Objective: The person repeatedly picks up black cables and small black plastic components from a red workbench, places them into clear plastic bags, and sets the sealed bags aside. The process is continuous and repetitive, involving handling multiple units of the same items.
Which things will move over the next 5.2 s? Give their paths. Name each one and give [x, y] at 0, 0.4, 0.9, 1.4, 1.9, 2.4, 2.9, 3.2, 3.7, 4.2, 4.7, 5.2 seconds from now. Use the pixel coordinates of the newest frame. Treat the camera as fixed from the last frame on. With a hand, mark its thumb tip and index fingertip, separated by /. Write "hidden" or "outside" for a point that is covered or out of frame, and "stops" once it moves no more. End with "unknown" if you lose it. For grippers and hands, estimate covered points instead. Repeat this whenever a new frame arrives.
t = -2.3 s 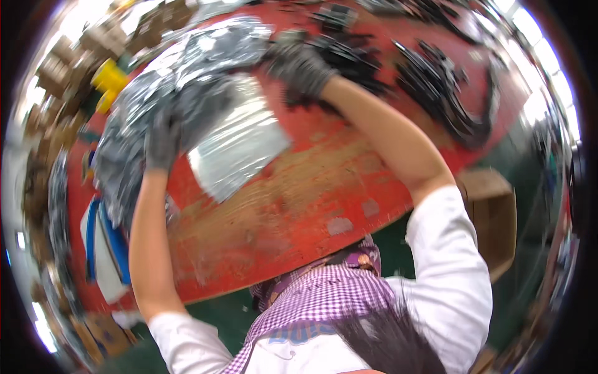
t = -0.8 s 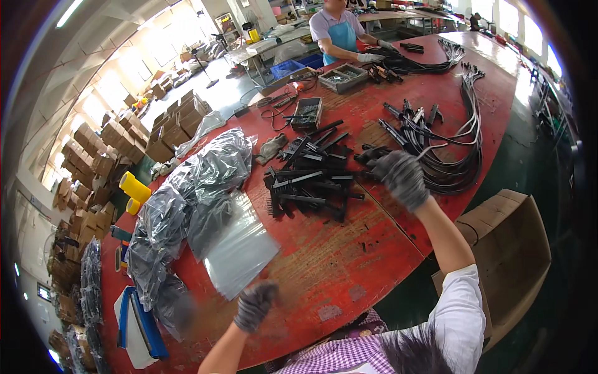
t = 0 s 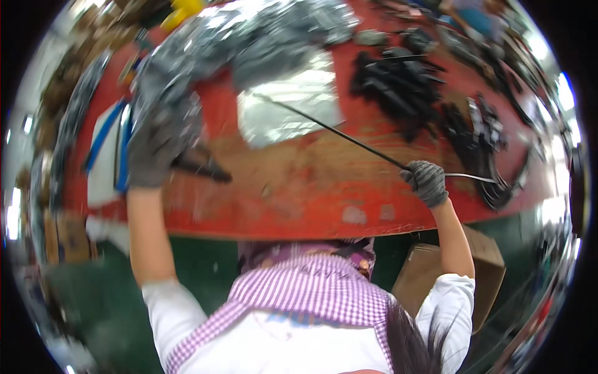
black cable with electrode holder: [313, 120] [255, 181] [238, 186] [296, 156] [308, 191] [300, 191] [295, 197] [292, 197] [288, 198] [283, 199] stops
black plastic brush: hidden hidden hidden hidden hidden hidden hidden [378, 85] [300, 180] [287, 200] stops
left hand: [147, 124]/[165, 116] [198, 134]/[204, 154] [214, 117]/[223, 128] [324, 194]/[322, 178] [300, 174]/[290, 163] [279, 198]/[284, 180] [260, 200]/[250, 183] [261, 199]/[251, 182] [262, 199]/[254, 184] [257, 194]/[252, 180] [256, 155]/[255, 148] [262, 121]/[248, 121]
right hand: [403, 172]/[411, 170] [342, 138]/[350, 134] [300, 182]/[312, 171] [355, 116]/[321, 126] [331, 179]/[338, 158] [326, 180]/[329, 162] [370, 140]/[373, 130] [393, 95]/[395, 89] [327, 205]/[322, 213] [299, 127]/[300, 122] [279, 104]/[286, 104] [281, 98]/[289, 97]

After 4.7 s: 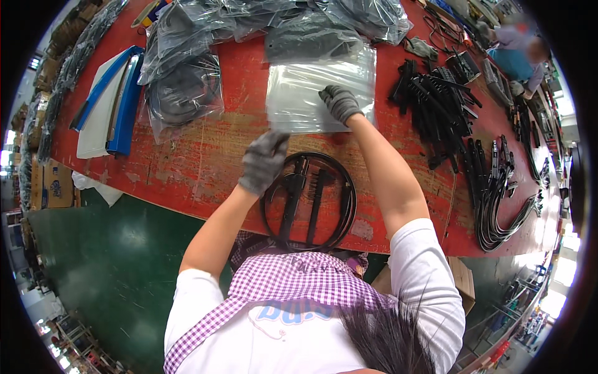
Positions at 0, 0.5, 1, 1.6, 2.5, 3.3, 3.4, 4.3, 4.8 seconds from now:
black cable with electrode holder: [307, 201] [307, 201] [307, 201] [307, 201] [307, 201] [315, 243] [321, 232] hidden hidden
black cable with electrode holder: hidden hidden hidden hidden hidden hidden hidden [482, 209] [497, 210]
black plastic brush: [317, 206] [317, 206] [317, 206] [317, 206] [317, 206] [337, 255] [340, 250] hidden hidden
clear plastic bag: [320, 93] [320, 100] [322, 103] [324, 106] [329, 176] [328, 239] [333, 229] hidden hidden
left hand: [286, 144]/[286, 135] [301, 108]/[286, 102] [315, 121]/[308, 113] [306, 113]/[307, 106] [270, 189]/[268, 183] [234, 193]/[241, 182] [245, 148]/[253, 140] [276, 182]/[278, 178] [303, 157]/[307, 150]
right hand: [320, 91]/[326, 92] [330, 89]/[336, 89] [337, 100]/[345, 99] [332, 112]/[338, 103] [355, 225]/[340, 210] [433, 213]/[427, 205] [434, 195]/[426, 186] [477, 184]/[486, 186] [487, 189]/[494, 191]

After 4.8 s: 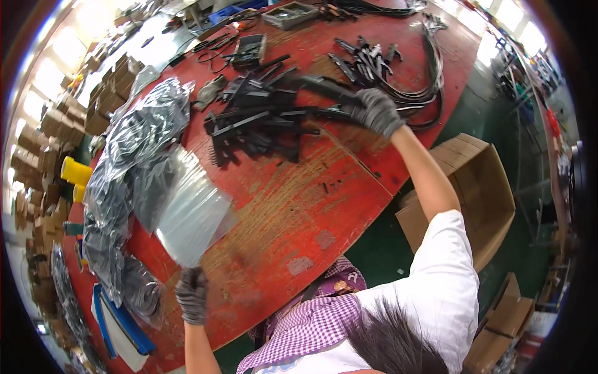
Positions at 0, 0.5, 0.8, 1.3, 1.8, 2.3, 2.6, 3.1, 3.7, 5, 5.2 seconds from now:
black cable with electrode holder: [378, 106] [341, 213] [241, 199] [207, 313] [154, 315] [183, 280] [243, 269] [249, 275] [252, 281] stops
left hand: [203, 276]/[201, 270] [327, 238]/[335, 232] [168, 245]/[174, 256] [178, 281]/[175, 269] [111, 326]/[124, 338] [170, 273]/[173, 260] [290, 293]/[280, 284] [232, 297]/[200, 301] [248, 285]/[220, 276] [237, 293]/[220, 285] [215, 292]/[209, 288]
right hand: [346, 111]/[357, 100] [294, 263]/[280, 247] [376, 149]/[374, 146] [226, 308]/[224, 292] [319, 198]/[325, 193] [180, 234]/[195, 248] [232, 222]/[235, 234] [271, 249]/[263, 233] [256, 193]/[252, 180] [212, 236]/[210, 230] [208, 232]/[209, 225]

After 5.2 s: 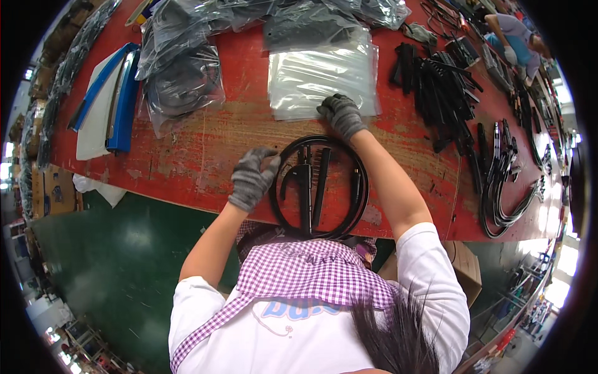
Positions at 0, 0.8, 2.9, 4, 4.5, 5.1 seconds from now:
black cable with electrode holder: [319, 188] [319, 188] [208, 1] [195, 4] stops
black plastic brush: [320, 185] [320, 185] [224, 0] hidden hidden hidden
clear plastic bag: [323, 82] [321, 85] outside [189, 11] stops
clear plastic bag: hidden hidden [312, 169] [321, 85] [324, 89] [305, 85]
left hand: [277, 162]/[272, 152] [291, 107]/[279, 98] [106, 28]/[106, 23] [291, 58]/[285, 55] [321, 53]/[310, 36] [270, 34]/[267, 31]
right hand: [320, 108]/[324, 104] [335, 81]/[342, 82] outside [326, 84]/[330, 69] [322, 54]/[332, 45] [463, 154]/[471, 151]

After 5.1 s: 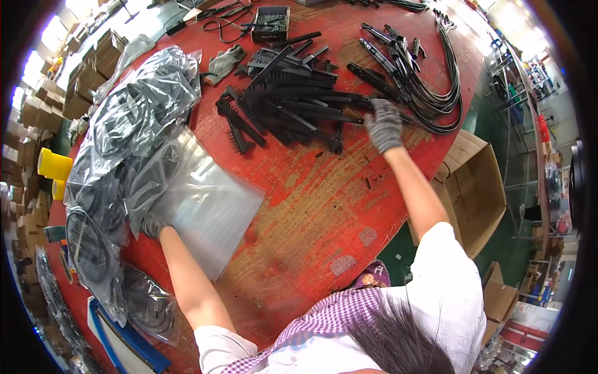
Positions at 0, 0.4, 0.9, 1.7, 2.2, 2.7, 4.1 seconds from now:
black cable with electrode holder: [397, 114] [406, 140] [394, 232] [292, 331] [202, 330] [258, 346] [294, 281]
left hand: [146, 207]/[142, 204] [186, 269]/[182, 260] [376, 239]/[374, 242] [244, 275]/[254, 273] [141, 353]/[160, 370] [204, 312]/[225, 318] [290, 284]/[258, 274]
right hand: [364, 118]/[368, 107] [390, 143]/[391, 136] [336, 305]/[327, 307] [322, 310]/[329, 293] [397, 174]/[401, 174] [236, 321]/[229, 297] [304, 251]/[293, 239]

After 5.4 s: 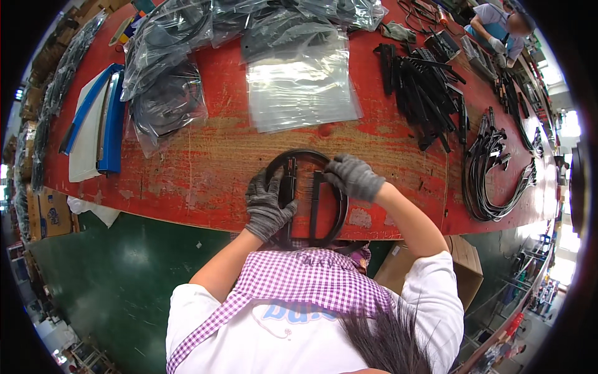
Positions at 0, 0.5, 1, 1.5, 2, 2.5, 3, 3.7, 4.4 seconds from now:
black cable with electrode holder: [306, 199] [305, 203] [303, 203] [303, 203] [303, 203] [303, 203] [303, 203] [253, 34] hidden
black plastic brush: [315, 204] [315, 207] [315, 207] [315, 207] [315, 207] [315, 207] [315, 207] [277, 45] hidden
clear plastic bag: [301, 89] [300, 88] [307, 115] [306, 106] [310, 104] [305, 101] [310, 194] [255, 18] hidden
left hand: [294, 204]/[279, 169] [296, 206]/[282, 172] [293, 118]/[273, 100] [290, 131]/[283, 115] [289, 120]/[291, 112] [268, 140]/[276, 125] [268, 237]/[266, 224] [156, 2]/[166, 0] [273, 171]/[277, 167]
right hand: [330, 172]/[331, 164] [317, 64]/[321, 65] [341, 97]/[341, 92] [317, 140]/[320, 133] [311, 132]/[311, 119] [347, 160]/[344, 138] [346, 249]/[332, 235] outside [430, 164]/[430, 163]

